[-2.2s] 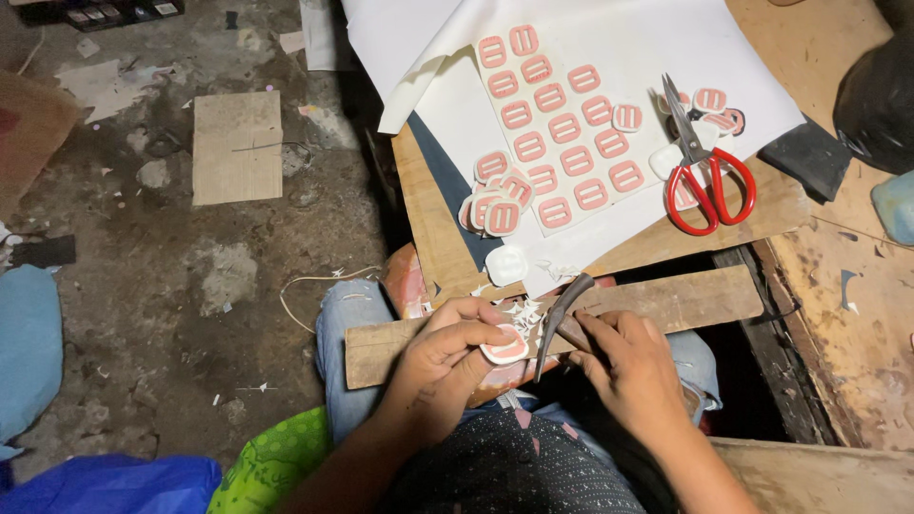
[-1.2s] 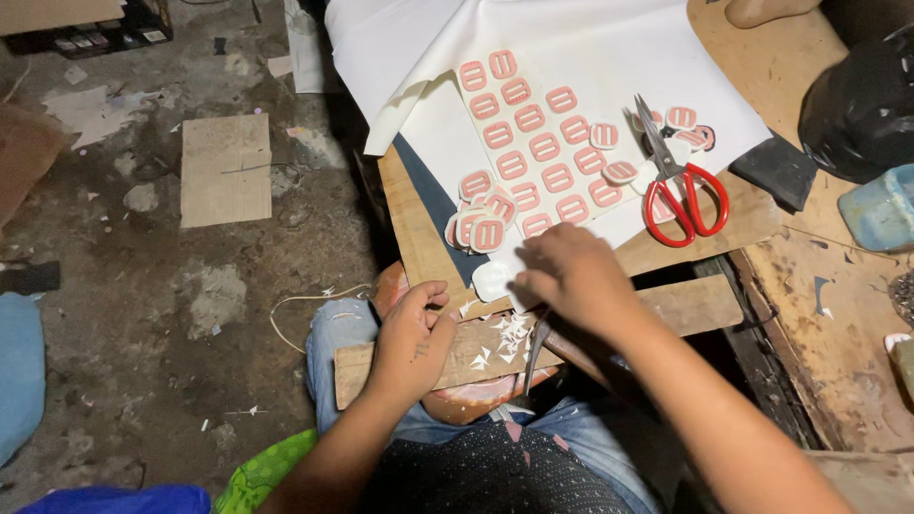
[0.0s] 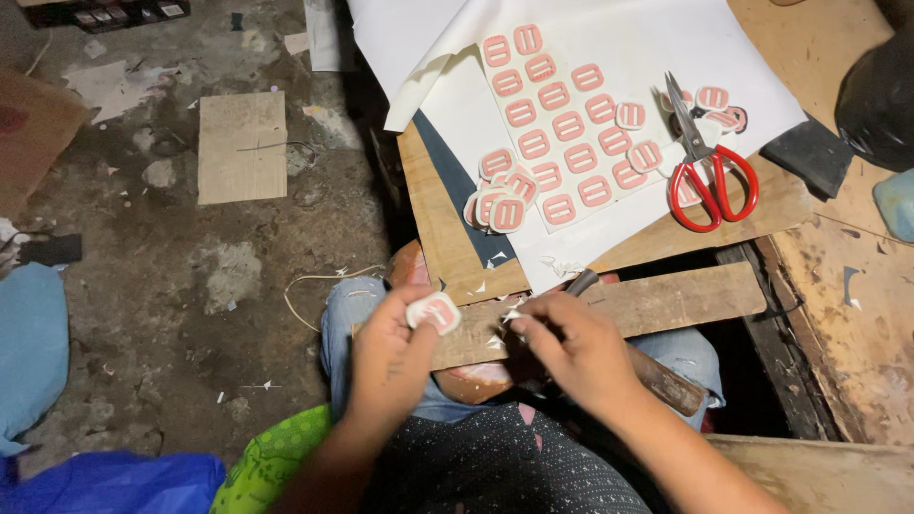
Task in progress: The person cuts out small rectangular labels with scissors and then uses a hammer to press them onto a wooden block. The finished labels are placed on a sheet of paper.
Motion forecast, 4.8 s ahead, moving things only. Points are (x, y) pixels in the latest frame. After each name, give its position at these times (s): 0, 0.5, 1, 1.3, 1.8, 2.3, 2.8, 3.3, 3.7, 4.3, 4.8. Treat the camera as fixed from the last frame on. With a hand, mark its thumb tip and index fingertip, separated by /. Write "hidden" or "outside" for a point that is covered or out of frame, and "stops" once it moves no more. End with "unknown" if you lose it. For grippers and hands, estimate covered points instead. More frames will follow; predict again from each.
pink and white buckle-shaped label: (433, 314) (397, 305) (389, 310) (380, 303) (443, 335) (445, 341) (443, 343) (455, 348) (447, 331) (471, 345) (475, 333)
left hand: (437, 323)/(438, 293) (397, 319)/(394, 290) (392, 320)/(394, 303) (381, 313)/(387, 292) (449, 345)/(455, 329) (454, 350)/(459, 337) (448, 350)/(453, 339) (458, 355)/(459, 343) (443, 337)/(452, 324) (475, 344)/(481, 351) (468, 335)/(469, 309)
right hand: (513, 329)/(516, 318) (491, 344)/(495, 291) (506, 290)/(500, 277) (429, 328)/(422, 295) (462, 329)/(464, 314) (465, 348)/(468, 331) (463, 345)/(470, 328) (472, 351)/(480, 342) (484, 359)/(488, 344) (488, 350)/(485, 337) (510, 343)/(499, 321)

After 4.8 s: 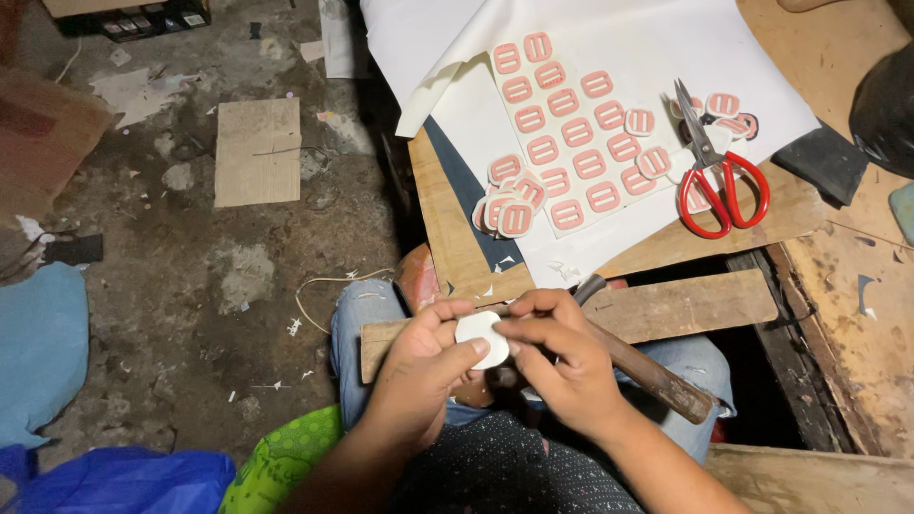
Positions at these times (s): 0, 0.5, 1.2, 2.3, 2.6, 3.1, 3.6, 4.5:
pink and white buckle-shaped label: (483, 340) (488, 353) (486, 335) (500, 354) (497, 353) (491, 337) (487, 346) (492, 363)
left hand: (476, 342)/(478, 315) (495, 352)/(499, 335) (495, 343)/(498, 326) (502, 357)/(506, 344) (503, 359)/(507, 348) (496, 343)/(499, 329) (495, 355)/(499, 345) (492, 366)/(496, 351)
right hand: (518, 350)/(508, 327) (521, 332)/(516, 334) (521, 328)/(517, 321) (525, 329)/(522, 338) (531, 326)/(517, 335) (525, 329)/(521, 325) (518, 335)/(513, 337) (516, 342)/(509, 349)

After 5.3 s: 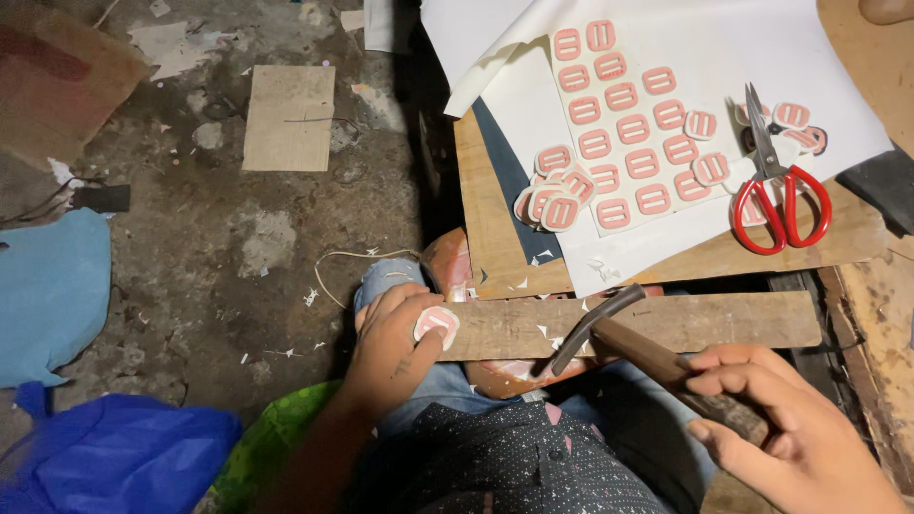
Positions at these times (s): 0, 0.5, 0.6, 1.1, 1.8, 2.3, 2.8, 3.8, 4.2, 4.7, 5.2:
pink and white buckle-shaped label: (437, 327) (413, 311) (412, 313) (415, 319) (416, 328) (414, 332) (414, 334) (416, 339) stops
wooden-handled hammer: (668, 367) (576, 267) (555, 243) (377, 231) (403, 249) (396, 255) (396, 251) (387, 264) (386, 290) (396, 279) (393, 273)
left hand: (438, 332)/(433, 301) (406, 312)/(405, 302) (404, 314)/(407, 304) (405, 314)/(407, 307) (401, 321)/(404, 317) (395, 328)/(400, 326) (396, 329)/(401, 326) (399, 340)/(402, 331) stops
right hand: (700, 431)/(693, 382) (557, 321)/(566, 301) (524, 311)/(533, 289) (422, 293)/(432, 259) (438, 315)/(453, 287) (436, 316)/(451, 288) (435, 317)/(447, 287) (436, 322)/(444, 291) (443, 331)/(451, 300) stops

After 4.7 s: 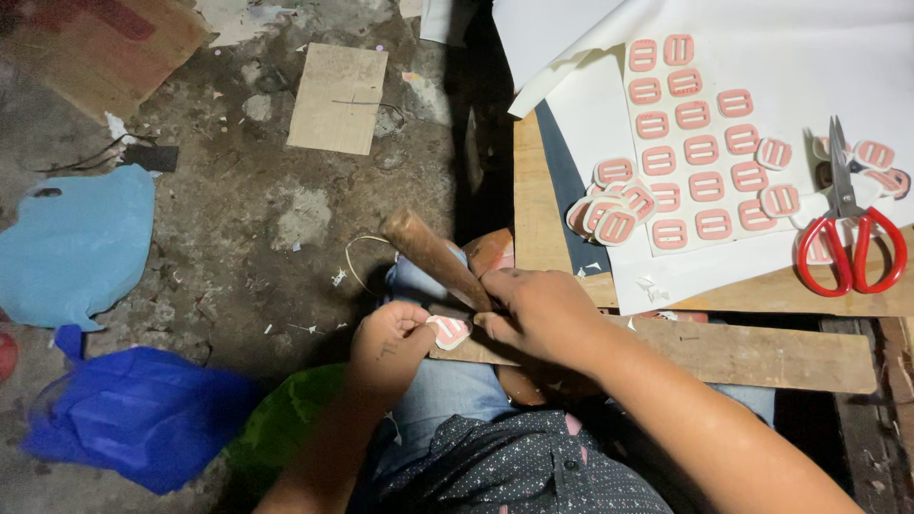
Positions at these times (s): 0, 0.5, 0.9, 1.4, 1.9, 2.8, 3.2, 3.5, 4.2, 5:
pink and white buckle-shaped label: (447, 331) (449, 331) (448, 332) (449, 334) (421, 349) (494, 403) (519, 388) (510, 371) (523, 360) (525, 363)
wooden-handled hammer: (446, 267) (445, 261) (441, 267) (464, 270) (816, 456) outside outside outside (550, 278) (544, 281)
long wooden plank: (673, 350) (673, 350) (673, 350) (673, 350) (645, 371) (831, 456) (841, 455) (843, 451) (817, 421) (817, 421)
left hand: (434, 323)/(435, 321) (433, 327)/(438, 322) (431, 327)/(433, 324) (429, 324)/(424, 315) (413, 341)/(409, 327) (485, 396)/(482, 378) (510, 379)/(503, 358) (501, 362)/(496, 339) (521, 347)/(519, 343) (518, 354)/(521, 348)
right hand: (484, 323)/(495, 296) (479, 321)/(492, 296) (479, 324)/(493, 300) (488, 329)/(498, 309) (736, 435)/(714, 423) outside outside/(898, 513) outside/(739, 478) (568, 365)/(584, 320) (573, 365)/(585, 331)

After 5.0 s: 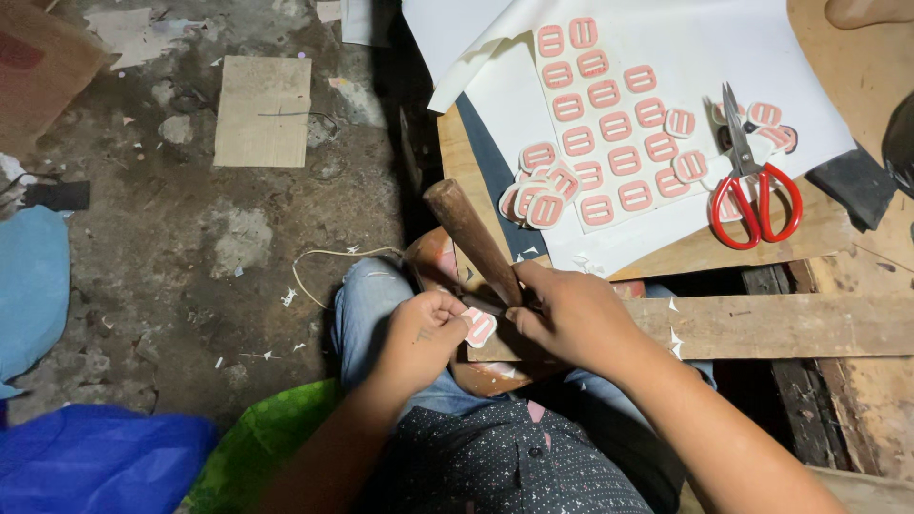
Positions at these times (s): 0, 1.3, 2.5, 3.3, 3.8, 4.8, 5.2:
wooden-handled hammer: (480, 248) (491, 272) (510, 265) (508, 249) (492, 251) stops
right hand: (514, 316)/(520, 287) (518, 330)/(528, 308) stops

